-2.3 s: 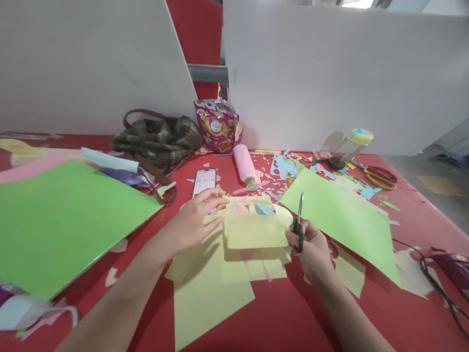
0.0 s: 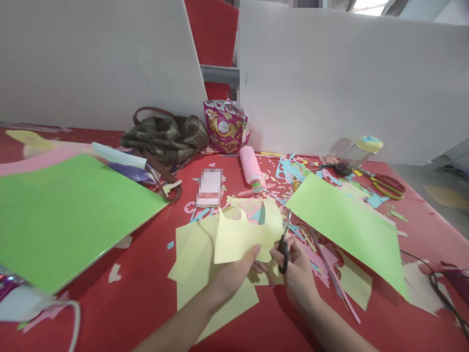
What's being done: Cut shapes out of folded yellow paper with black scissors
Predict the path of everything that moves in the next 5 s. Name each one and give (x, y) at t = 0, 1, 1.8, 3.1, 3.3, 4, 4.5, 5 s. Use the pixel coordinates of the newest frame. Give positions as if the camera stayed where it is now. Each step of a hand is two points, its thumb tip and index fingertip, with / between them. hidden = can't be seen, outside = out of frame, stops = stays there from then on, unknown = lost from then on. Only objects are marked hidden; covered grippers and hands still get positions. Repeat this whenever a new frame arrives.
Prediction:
black-handled scissors: (284, 245) (265, 259) (266, 257) (265, 259) (264, 259) (264, 267) (263, 269) (263, 272)
folded yellow paper with cut-outs: (246, 236) (227, 229) (229, 234) (227, 233) stops
left hand: (260, 243)/(265, 272) (243, 238)/(245, 267) (246, 241)/(250, 272) (244, 240)/(246, 270) (243, 241)/(242, 269) (239, 244)/(234, 269) (238, 248)/(229, 270) (235, 252)/(226, 270)
right hand: (273, 250)/(286, 255) (270, 268)/(265, 272) (270, 265)/(266, 266) (268, 265)/(268, 269) (267, 267)/(269, 269) (266, 273)/(269, 275) (264, 279)/(269, 278) (265, 283)/(272, 282)

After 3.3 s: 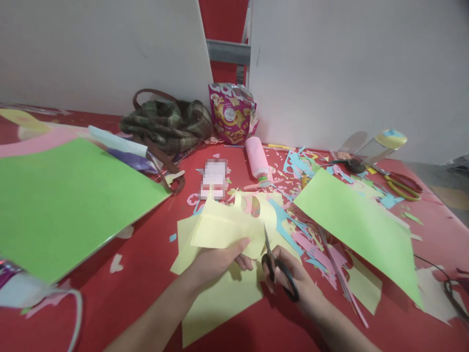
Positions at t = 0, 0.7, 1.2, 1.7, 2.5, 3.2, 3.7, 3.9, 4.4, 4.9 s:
black-handled scissors: (273, 260) (272, 268) (270, 270) (270, 273) stops
folded yellow paper with cut-outs: (231, 228) (228, 226) (229, 228) (229, 229) (229, 230) (228, 230) (235, 238) stops
left hand: (250, 239)/(248, 269) (246, 243)/(240, 268) (244, 246)/(234, 269) (241, 251)/(231, 269) (242, 252)/(229, 270) (242, 253)/(233, 266) (249, 262)/(244, 276) (251, 264)/(245, 276) (250, 266)/(248, 272) (252, 263)/(248, 269)
right hand: (277, 270)/(277, 271) (275, 276)/(277, 276) (273, 282)/(277, 280) (273, 286)/(279, 284) (270, 288)/(281, 280) (275, 291)/(279, 280) (275, 289)/(273, 282) (274, 289)/(271, 283) (272, 291)/(272, 281) (272, 287)/(272, 281)

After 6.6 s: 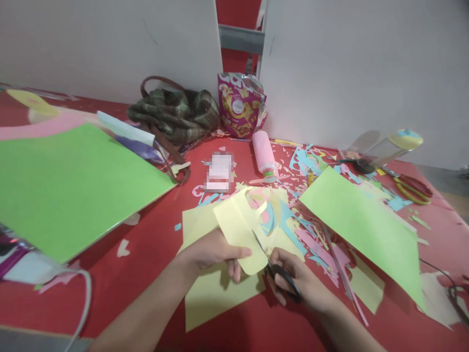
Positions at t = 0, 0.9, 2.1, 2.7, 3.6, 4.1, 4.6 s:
folded yellow paper with cut-outs: (241, 229) (241, 229) (241, 231) (249, 241) stops
left hand: (255, 255)/(257, 249) (254, 256)/(253, 255) (255, 257)/(254, 255) (262, 269)/(258, 270) stops

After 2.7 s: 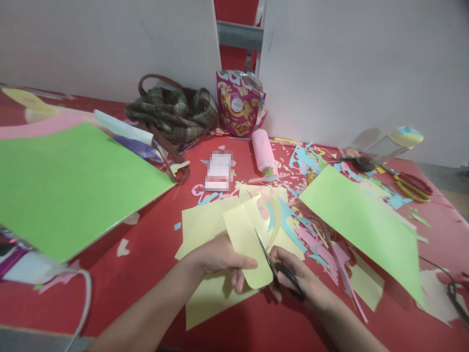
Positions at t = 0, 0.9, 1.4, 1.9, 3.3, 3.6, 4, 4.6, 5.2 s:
black-handled scissors: (274, 266) (274, 264) (273, 263) (273, 264) (285, 250) (288, 249) (285, 250) (279, 258) (278, 260)
folded yellow paper with cut-outs: (249, 240) (250, 239) (250, 240) (250, 240) (256, 240) (258, 235) (260, 237) (249, 225) (256, 240)
left hand: (262, 267)/(258, 268) (260, 267)/(260, 269) (260, 267)/(261, 268) (260, 267)/(259, 271) (265, 260)/(262, 273) (265, 249)/(262, 265) (258, 233)/(253, 247) (249, 221)/(248, 233) (255, 231)/(260, 237)
right hand: (278, 276)/(275, 272) (274, 274)/(275, 269) (273, 274)/(275, 269) (272, 276)/(276, 270) (271, 265)/(287, 254) (272, 262)/(290, 254) (273, 260)/(290, 255) (282, 265)/(283, 267) (279, 266)/(279, 267)

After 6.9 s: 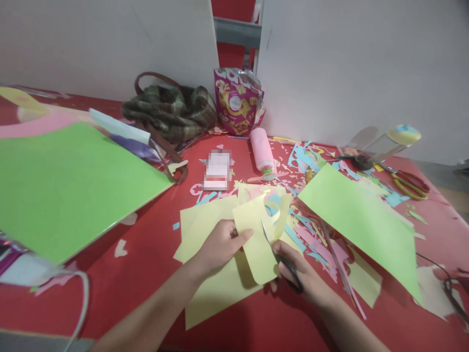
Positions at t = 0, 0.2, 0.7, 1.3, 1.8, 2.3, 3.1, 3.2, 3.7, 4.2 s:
folded yellow paper with cut-outs: (256, 239) (256, 238) (257, 241) (257, 240) (258, 242) (259, 244) (260, 249) (260, 249) (261, 252) (261, 254)
left hand: (255, 231)/(261, 235) (256, 231)/(262, 234) (256, 232)/(263, 235) (255, 232)/(262, 235) (256, 233)/(264, 233) (258, 236)/(266, 235) (259, 239)/(266, 238) (258, 239)/(264, 238) (258, 243)/(262, 242) (258, 243)/(264, 242)

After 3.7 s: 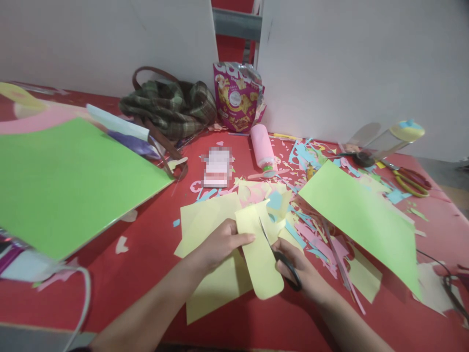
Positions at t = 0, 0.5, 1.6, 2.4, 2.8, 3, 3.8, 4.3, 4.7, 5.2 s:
folded yellow paper with cut-outs: (261, 248) (262, 251) (264, 254) (263, 254) (264, 255) (264, 256) (265, 259) (265, 258) (263, 250) (260, 242)
right hand: (276, 262)/(275, 261) (277, 261)/(275, 260) (280, 260)/(273, 260) (279, 259)/(272, 261) (278, 261)/(272, 263) (278, 260)/(273, 263) (277, 258)/(263, 245) (275, 256)/(260, 243) (279, 258)/(270, 257) (271, 266)/(279, 257)

